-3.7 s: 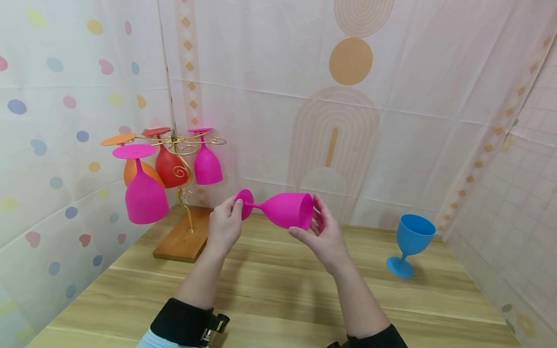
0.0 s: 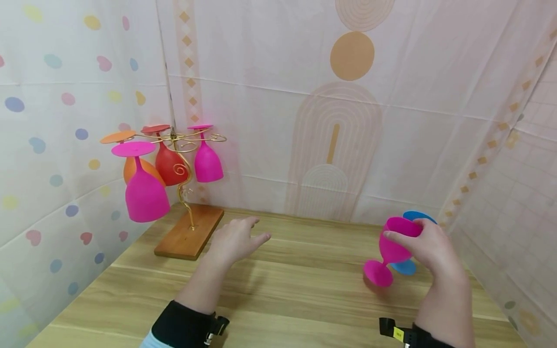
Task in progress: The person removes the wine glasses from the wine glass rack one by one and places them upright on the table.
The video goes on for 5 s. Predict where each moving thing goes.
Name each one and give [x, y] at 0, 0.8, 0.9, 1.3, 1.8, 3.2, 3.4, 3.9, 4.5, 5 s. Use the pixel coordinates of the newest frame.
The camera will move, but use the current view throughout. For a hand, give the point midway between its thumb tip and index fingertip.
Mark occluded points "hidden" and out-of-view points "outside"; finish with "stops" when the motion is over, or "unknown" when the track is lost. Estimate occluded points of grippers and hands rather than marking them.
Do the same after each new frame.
pink plastic wine glass: [392, 249] [411, 260] [413, 261] [424, 264] [426, 266] [430, 267] stops
left hand: [252, 226] [251, 227] [251, 227] [251, 227] [251, 227] [251, 229] [251, 229] [253, 225] [256, 217] [251, 210]
right hand: [388, 226] [404, 235] [407, 236] [414, 239] [416, 242] [422, 238] [423, 231] [409, 214] [380, 205] [354, 209]

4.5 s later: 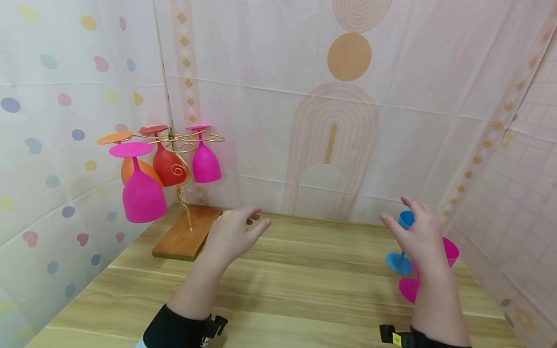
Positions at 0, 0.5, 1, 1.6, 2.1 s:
left hand: [255, 217] [249, 210] [242, 203] [234, 193] [219, 179]
right hand: [378, 205] [352, 208] [335, 215] [319, 219] [314, 221]

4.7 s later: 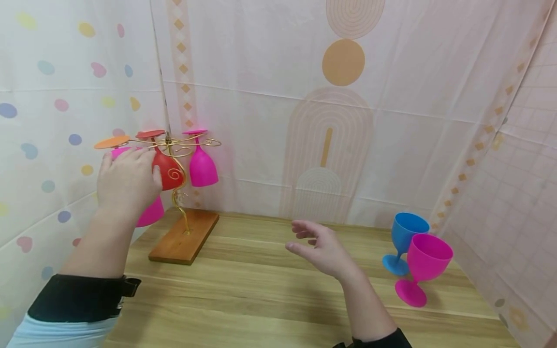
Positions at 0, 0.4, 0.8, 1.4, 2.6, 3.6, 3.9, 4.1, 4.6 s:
pink plastic wine glass: [144, 194] [143, 195] [146, 194] [142, 196] [134, 194] [141, 181] [145, 180] [147, 180] [153, 182]
left hand: [147, 162] [139, 157] [137, 158] [133, 161] [121, 162] [137, 152] [139, 148] [141, 149] [145, 153]

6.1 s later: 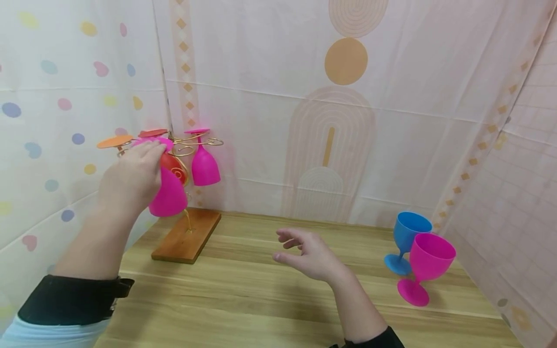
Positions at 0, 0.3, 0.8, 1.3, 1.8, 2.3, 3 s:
pink plastic wine glass: [166, 187] [173, 189] [184, 196] [196, 207] [218, 225] [233, 234] [244, 240]
left hand: [153, 155] [160, 158] [173, 163] [185, 172] [202, 181] [214, 191] [218, 202]

